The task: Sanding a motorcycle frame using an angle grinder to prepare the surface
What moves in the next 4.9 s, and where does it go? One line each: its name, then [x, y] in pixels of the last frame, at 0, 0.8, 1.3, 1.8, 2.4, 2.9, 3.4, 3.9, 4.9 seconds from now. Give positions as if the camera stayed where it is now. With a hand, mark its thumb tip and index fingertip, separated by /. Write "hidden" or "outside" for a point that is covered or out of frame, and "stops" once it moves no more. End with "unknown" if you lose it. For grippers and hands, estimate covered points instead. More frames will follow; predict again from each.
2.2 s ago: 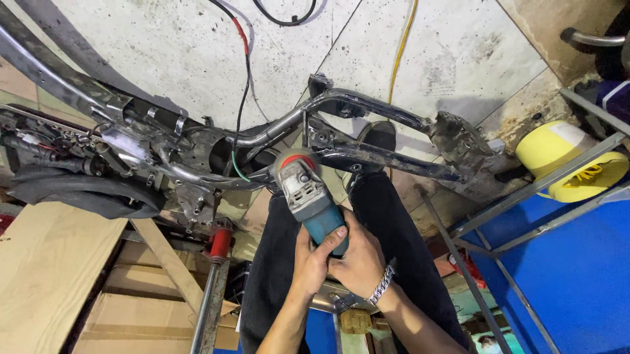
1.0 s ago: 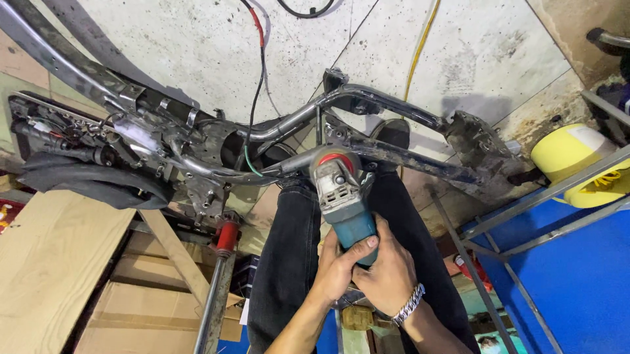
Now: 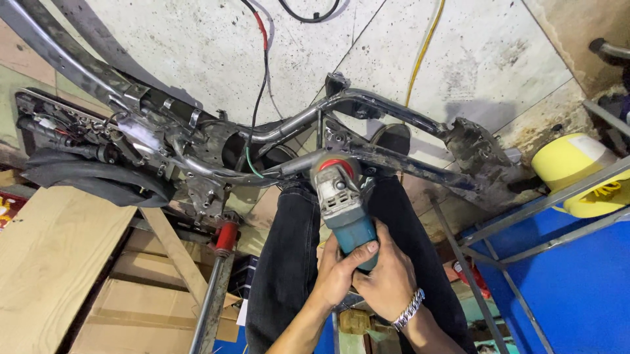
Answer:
teal angle grinder with red wire brush: [346, 211] [347, 210] [343, 206] [341, 209] [329, 206] [338, 206] [345, 209] [356, 221] [341, 224]
left hand: [373, 245]/[366, 230] [373, 244]/[366, 228] [370, 241]/[364, 226] [367, 243]/[362, 228] [357, 237]/[352, 222] [366, 240]/[353, 220] [373, 244]/[363, 226] [365, 245]/[366, 223] [330, 242]/[346, 228]
right hand: [356, 269]/[368, 219] [356, 267]/[368, 220] [353, 266]/[364, 216] [352, 267]/[364, 218] [345, 263]/[349, 217] [350, 265]/[356, 217] [354, 268]/[366, 222] [363, 268]/[381, 217] [349, 258]/[363, 239]

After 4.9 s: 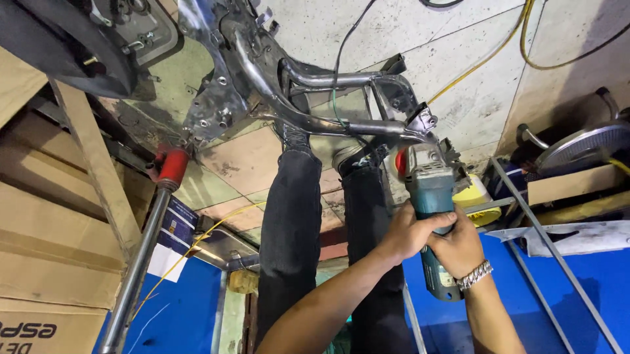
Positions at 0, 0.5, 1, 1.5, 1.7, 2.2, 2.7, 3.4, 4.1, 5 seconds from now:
teal angle grinder with red wire brush: [432, 199] [432, 203] [437, 199] [428, 195] [424, 196] [421, 196] [409, 174] [397, 169] [384, 159] [407, 187]
left hand: [462, 212]/[441, 203] [452, 228]/[429, 211] [459, 231]/[430, 211] [450, 223]/[419, 207] [446, 219]/[416, 207] [442, 213]/[415, 205] [436, 192]/[420, 182] [420, 181]/[408, 171] [409, 171]/[393, 163] [443, 214]/[413, 187]
right hand: [418, 227]/[430, 214] [422, 236]/[432, 213] [419, 228]/[431, 218] [418, 221]/[436, 210] [416, 219]/[434, 205] [411, 217]/[425, 208] [398, 205]/[426, 184] [390, 199]/[417, 176] [380, 191]/[402, 165] [391, 220]/[414, 194]

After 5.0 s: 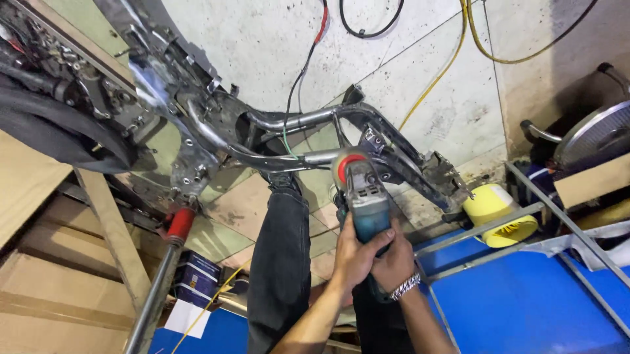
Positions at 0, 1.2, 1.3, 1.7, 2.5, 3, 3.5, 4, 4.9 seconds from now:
teal angle grinder with red wire brush: [369, 208] [373, 208] [373, 209] [373, 209] [393, 211] [393, 212] [385, 209] [370, 211] [389, 214]
left hand: [397, 231]/[372, 208] [397, 234]/[377, 209] [397, 235]/[377, 209] [399, 236]/[381, 219] [423, 236]/[403, 222] [426, 238]/[403, 218] [417, 235]/[395, 218] [404, 237]/[389, 223] [422, 241]/[400, 220]
right hand: [366, 246]/[387, 215] [373, 244]/[385, 211] [370, 244]/[384, 213] [368, 251]/[383, 218] [387, 259]/[400, 224] [387, 257]/[398, 226] [379, 258]/[392, 222] [370, 261]/[381, 223] [384, 260]/[395, 228]

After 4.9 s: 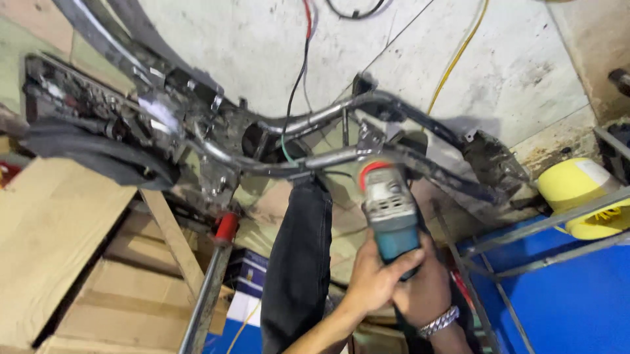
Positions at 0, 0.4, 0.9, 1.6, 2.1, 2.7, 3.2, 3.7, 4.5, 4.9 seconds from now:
teal angle grinder with red wire brush: [392, 222] [392, 227] [372, 221] [373, 218] [379, 221] [394, 221] [391, 226] [390, 223] [391, 225] [425, 232]
left hand: [420, 257]/[403, 230] [407, 259]/[393, 235] [380, 247]/[376, 226] [374, 245]/[375, 230] [379, 248]/[378, 231] [387, 255]/[384, 228] [384, 250]/[374, 236] [376, 246]/[372, 231] [375, 246]/[370, 234] [410, 258]/[393, 246]
right hand: [393, 273]/[406, 235] [392, 274]/[411, 240] [382, 265]/[393, 238] [379, 261]/[393, 240] [387, 260]/[398, 242] [410, 257]/[416, 244] [400, 249]/[411, 240] [396, 252]/[410, 247] [398, 251]/[413, 249] [441, 267]/[455, 259]

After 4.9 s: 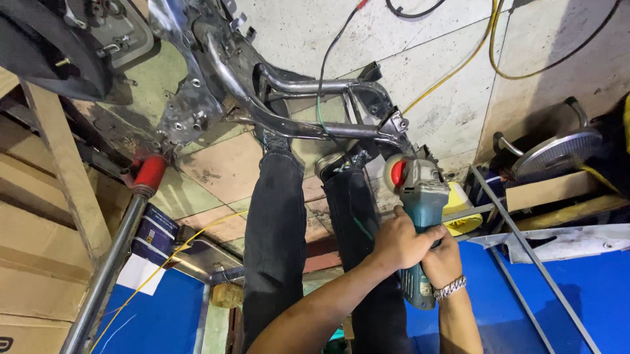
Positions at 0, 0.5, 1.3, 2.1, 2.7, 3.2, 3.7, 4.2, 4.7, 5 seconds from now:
teal angle grinder with red wire brush: [422, 211] [423, 203] [435, 199] [443, 185] [449, 203] [443, 202] [435, 205] [429, 207] [414, 205] [409, 213]
left hand: [441, 227]/[404, 219] [445, 217]/[408, 207] [456, 212]/[421, 205] [464, 195]/[434, 190] [477, 211]/[447, 206] [466, 212]/[440, 204] [455, 225]/[431, 213] [455, 231]/[429, 213] [439, 230]/[405, 204] [433, 235]/[402, 209]
right hand: [415, 240]/[422, 236] [412, 227]/[421, 219] [422, 220]/[434, 214] [434, 199]/[443, 198] [442, 216]/[450, 215] [431, 215]/[444, 214] [432, 221]/[436, 216] [410, 233]/[430, 222] [395, 231]/[409, 212] [396, 234]/[406, 219]

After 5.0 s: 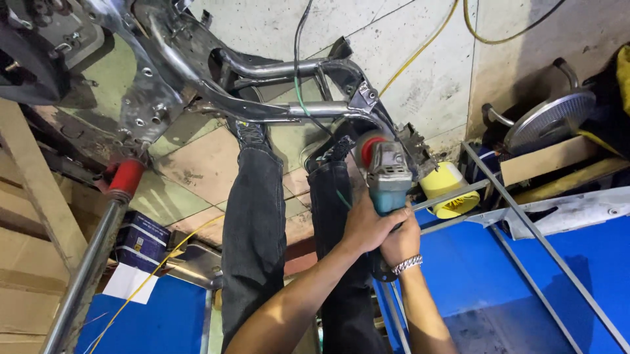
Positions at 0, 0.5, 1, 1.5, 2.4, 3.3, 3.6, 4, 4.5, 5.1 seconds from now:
teal angle grinder with red wire brush: [387, 190] [395, 186] [396, 187] [395, 183] [403, 184] [415, 191] [411, 183] [381, 183] [361, 184] [362, 185]
left hand: [410, 209]/[379, 186] [413, 207]/[380, 190] [416, 201]/[377, 181] [412, 198]/[379, 184] [423, 198]/[388, 185] [444, 205]/[413, 183] [449, 201]/[396, 176] [413, 208]/[382, 184] [391, 212]/[363, 185] [392, 210]/[365, 187]
right hand: [376, 214]/[386, 197] [384, 211]/[386, 201] [387, 205]/[390, 199] [388, 200]/[390, 197] [398, 205]/[398, 202] [398, 213]/[409, 196] [398, 210]/[408, 193] [372, 217]/[387, 203] [342, 211]/[357, 200] [344, 211]/[358, 194]

